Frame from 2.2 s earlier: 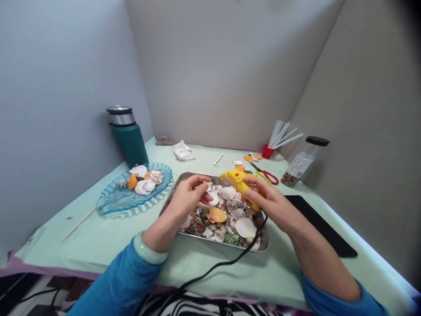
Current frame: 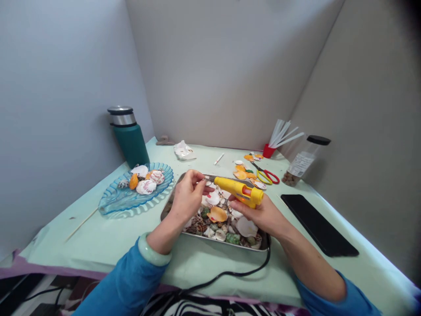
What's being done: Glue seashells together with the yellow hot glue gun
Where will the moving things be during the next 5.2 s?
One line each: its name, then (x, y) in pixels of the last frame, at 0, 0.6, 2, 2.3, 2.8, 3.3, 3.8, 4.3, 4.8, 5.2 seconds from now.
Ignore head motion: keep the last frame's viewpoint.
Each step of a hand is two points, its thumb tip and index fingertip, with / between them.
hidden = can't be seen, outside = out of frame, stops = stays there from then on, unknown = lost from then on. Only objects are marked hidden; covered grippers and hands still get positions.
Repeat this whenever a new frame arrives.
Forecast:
yellow hot glue gun: (242, 191) (240, 193) (243, 190) (226, 204) (223, 208) stops
small speckled seashell piece: (209, 183) (208, 182) (205, 180) (208, 182) (220, 187) stops
left hand: (207, 180)/(203, 179) (207, 183)/(206, 181) (202, 180)/(202, 179) (206, 181)/(203, 180) (217, 188)/(216, 186) (217, 190)/(219, 182) (218, 191)/(222, 185) (218, 192)/(223, 186) (217, 191)/(221, 187) (216, 190)/(220, 186)
right hand: (231, 204)/(229, 201) (231, 206)/(229, 203) (233, 201)/(234, 197) (232, 214)/(233, 205) (226, 191)/(226, 192) stops

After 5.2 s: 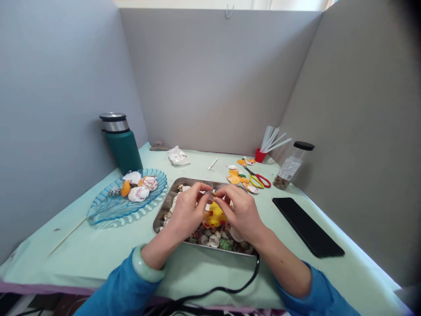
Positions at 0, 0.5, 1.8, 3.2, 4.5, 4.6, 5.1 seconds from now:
yellow hot glue gun: (216, 213) (216, 213) (216, 213) (236, 182) (232, 193) stops
small speckled seashell piece: (211, 194) (212, 195) (206, 193) (198, 186) stops
left hand: (209, 195)/(212, 191) (211, 196)/(214, 192) (205, 193)/(205, 190) (199, 185)/(199, 184) stops
right hand: (218, 199)/(218, 200) (218, 200)/(217, 199) (218, 200)/(218, 200) (234, 197)/(229, 194) (223, 209)/(219, 204) stops

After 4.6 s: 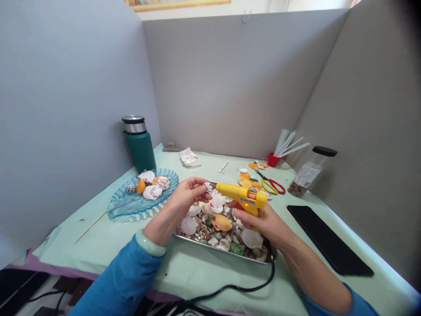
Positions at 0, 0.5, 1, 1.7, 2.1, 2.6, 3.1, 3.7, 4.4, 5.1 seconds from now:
yellow hot glue gun: (245, 197) (244, 198) (244, 198) (245, 198) (247, 196) (245, 197) (245, 197) (245, 197) (229, 209) (226, 216)
small speckled seashell piece: (209, 186) (210, 187) (210, 187) (210, 187) (212, 188) (209, 186) (210, 187) (209, 187) (208, 184) (215, 192)
left hand: (211, 187)/(208, 184) (213, 188)/(209, 185) (213, 188)/(210, 185) (211, 187)/(209, 184) (213, 190)/(213, 187) (209, 185)/(208, 184) (211, 188)/(210, 185) (209, 186)/(209, 183) (208, 183)/(209, 179) (217, 190)/(218, 188)
right hand: (236, 212)/(231, 206) (234, 214)/(229, 206) (234, 214)/(229, 205) (234, 215)/(230, 207) (235, 212)/(231, 207) (235, 213)/(231, 206) (235, 212)/(230, 205) (235, 213)/(229, 203) (234, 216)/(234, 206) (223, 198)/(226, 199)

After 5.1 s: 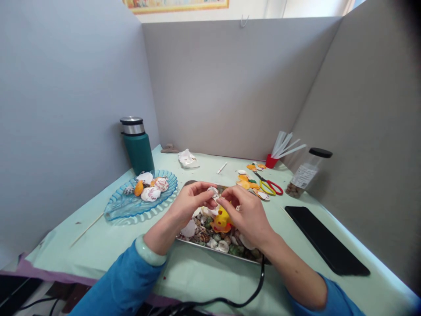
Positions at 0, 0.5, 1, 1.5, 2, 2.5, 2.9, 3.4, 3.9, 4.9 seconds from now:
left hand: (216, 192)/(218, 189) (218, 193)/(218, 191) (220, 195)/(219, 191) (222, 195)/(220, 191) (222, 199)/(220, 191) (221, 196)/(219, 192) (221, 196)/(219, 192) (222, 198)/(221, 191) (223, 201)/(223, 194) (221, 198)/(222, 194)
right hand: (222, 200)/(225, 201) (225, 199)/(224, 202) (228, 199)/(225, 201) (228, 198)/(226, 202) (226, 198)/(224, 205) (226, 198)/(226, 203) (223, 201)/(226, 203) (225, 200)/(225, 207) (224, 203)/(225, 209) (223, 202)/(220, 209)

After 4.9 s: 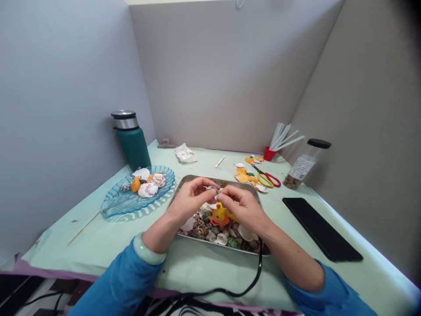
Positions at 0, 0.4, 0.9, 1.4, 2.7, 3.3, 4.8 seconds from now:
left hand: (218, 192)/(219, 188) (218, 190)/(219, 186) (216, 188)/(217, 187) (219, 191)/(219, 190) (219, 198)/(218, 197) (218, 194)/(218, 192) (217, 193)/(217, 191)
right hand: (220, 196)/(218, 202) (221, 193)/(222, 201) (222, 193)/(221, 199) (219, 197)/(220, 192) (217, 204)/(212, 191) (217, 203)/(219, 191) (221, 200)/(217, 192)

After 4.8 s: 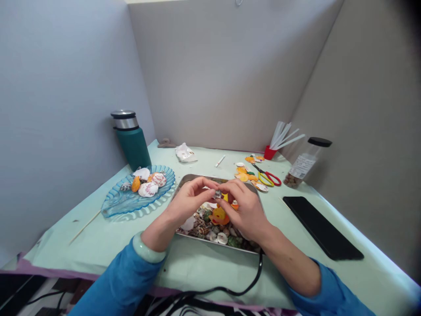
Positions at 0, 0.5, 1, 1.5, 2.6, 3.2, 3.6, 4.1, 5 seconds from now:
small speckled seashell piece: (218, 194) (217, 191) (216, 188) (150, 170) hidden hidden hidden hidden hidden
left hand: (217, 192)/(218, 190) (217, 192)/(220, 187) (217, 192)/(218, 186) (157, 171)/(153, 167) (186, 171)/(185, 173) stops
right hand: (222, 200)/(217, 191) (220, 197)/(218, 190) (225, 193)/(220, 193) (224, 193)/(219, 195) (226, 190)/(222, 197) (225, 190)/(221, 200) (225, 192)/(220, 201) (224, 194)/(220, 204) (220, 198)/(221, 209)

